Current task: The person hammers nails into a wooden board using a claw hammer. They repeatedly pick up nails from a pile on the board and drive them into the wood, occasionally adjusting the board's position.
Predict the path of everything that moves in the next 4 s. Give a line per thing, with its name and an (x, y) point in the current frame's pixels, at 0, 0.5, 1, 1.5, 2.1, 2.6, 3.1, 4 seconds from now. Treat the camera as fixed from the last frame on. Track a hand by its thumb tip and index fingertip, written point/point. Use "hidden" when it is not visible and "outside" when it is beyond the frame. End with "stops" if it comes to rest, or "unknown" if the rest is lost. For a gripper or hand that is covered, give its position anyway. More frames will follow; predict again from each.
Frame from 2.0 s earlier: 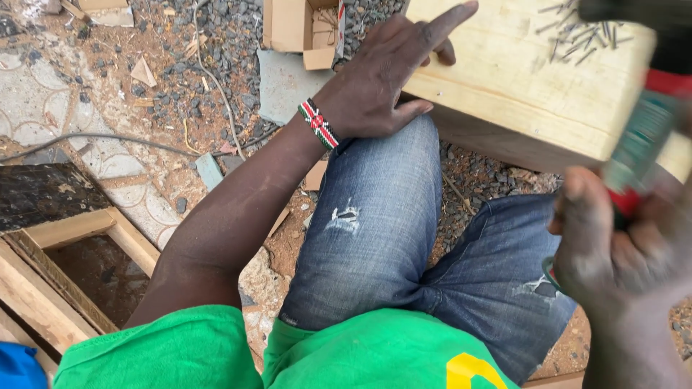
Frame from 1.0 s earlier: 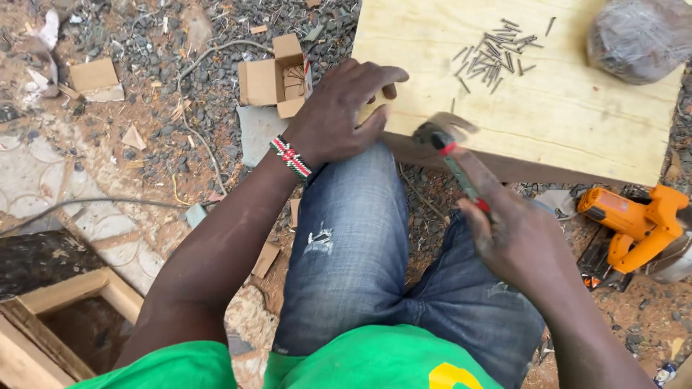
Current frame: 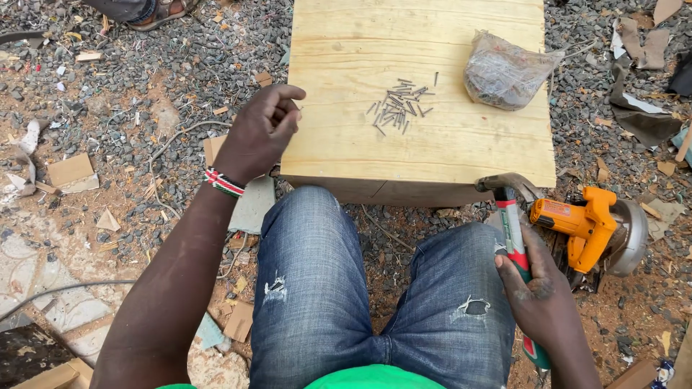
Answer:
claw hammer with red and green handle: (515, 244) (530, 236) (506, 217) (393, 193) (335, 166) (358, 154) (337, 180) (387, 183)
small steel nail: (301, 107) (296, 152) (293, 164) (287, 157) (284, 156) (279, 160) hidden hidden
left hand: (297, 114)/(305, 103) (289, 150)/(293, 150) (289, 163)/(294, 163) (284, 157)/(292, 154) (285, 157)/(287, 156) (292, 179)/(253, 111) (299, 182)/(269, 123) (287, 160)/(289, 128)
right hand: (500, 256)/(521, 215) (514, 254)/(524, 215) (492, 236)/(490, 217) (389, 223)/(393, 159) (341, 204)/(328, 155) (342, 195)/(348, 176) (348, 212)/(335, 164) (394, 215)/(388, 166)

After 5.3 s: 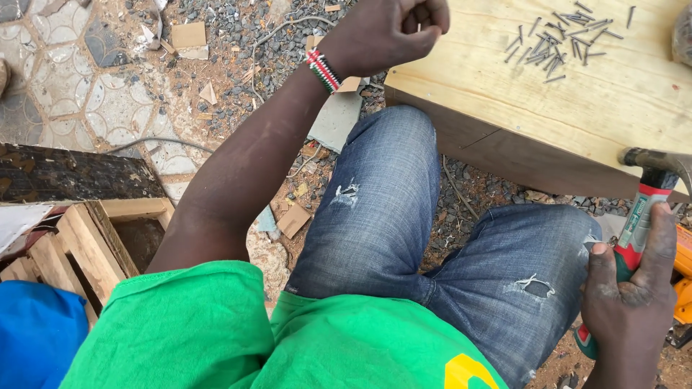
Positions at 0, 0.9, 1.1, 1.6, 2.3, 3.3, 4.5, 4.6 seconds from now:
claw hammer with red and green handle: (638, 229) (473, 115) (458, 112) (488, 101) (474, 94) (608, 254) (562, 188) (556, 181)
left hand: (431, 35)/(436, 36) (410, 78)/(410, 84) (407, 77)/(406, 82) (405, 84)/(411, 73) (394, 98)/(404, 21) (538, 106)/(543, 94) (482, 101)/(483, 102) (482, 102)/(481, 102)
right hand: (597, 245)/(664, 211) (465, 163)/(483, 94) (461, 156)/(463, 87) (465, 146)/(492, 84) (462, 148)/(483, 88) (572, 266)/(613, 236) (542, 220)/(590, 163) (537, 212)/(580, 152)

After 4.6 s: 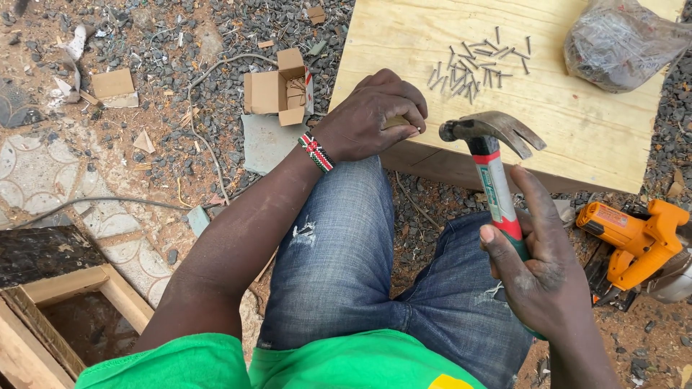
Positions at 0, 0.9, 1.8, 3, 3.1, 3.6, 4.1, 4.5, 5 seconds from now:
claw hammer with red and green handle: (498, 198) (482, 173) (583, 182) (479, 208) (496, 225) (552, 273) (572, 285) (603, 288) (604, 277)
left hand: (420, 131)/(419, 131) (416, 133)/(423, 129) (386, 104)/(422, 106) (417, 91)/(418, 78) (428, 89)/(421, 76) (427, 85)/(425, 79) (475, 87)/(483, 76) (542, 152)/(553, 153) (541, 161)/(542, 165)
right hand: (487, 230)/(513, 168) (473, 214)/(489, 159) (503, 209)/(501, 241) (467, 235)/(485, 256) (480, 250)/(503, 279) (529, 290)/(532, 320) (549, 296)/(542, 324) (574, 301)/(558, 297) (575, 293)/(559, 285)

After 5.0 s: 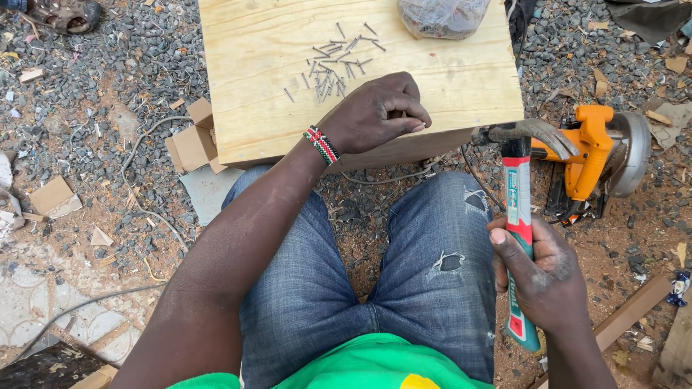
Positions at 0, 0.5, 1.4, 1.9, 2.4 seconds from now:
claw hammer with red and green handle: (518, 207) (479, 175) (487, 169) (565, 60) (535, 42)
wooden box with pale plywood top: (359, 56) (359, 56) (359, 56) (368, 40) (388, 44)
small steel nail: (425, 125) (427, 123) (430, 118) (451, 81) (476, 38)
left hand: (423, 123)/(427, 126) (420, 122)/(423, 125) (420, 119)/(422, 119) (435, 81)/(435, 74) (295, 28)/(213, 13)
right hand: (497, 233)/(487, 230) (471, 202)/(472, 206) (475, 194)/(489, 223) (529, 61)/(538, 62) (535, 14)/(544, 11)

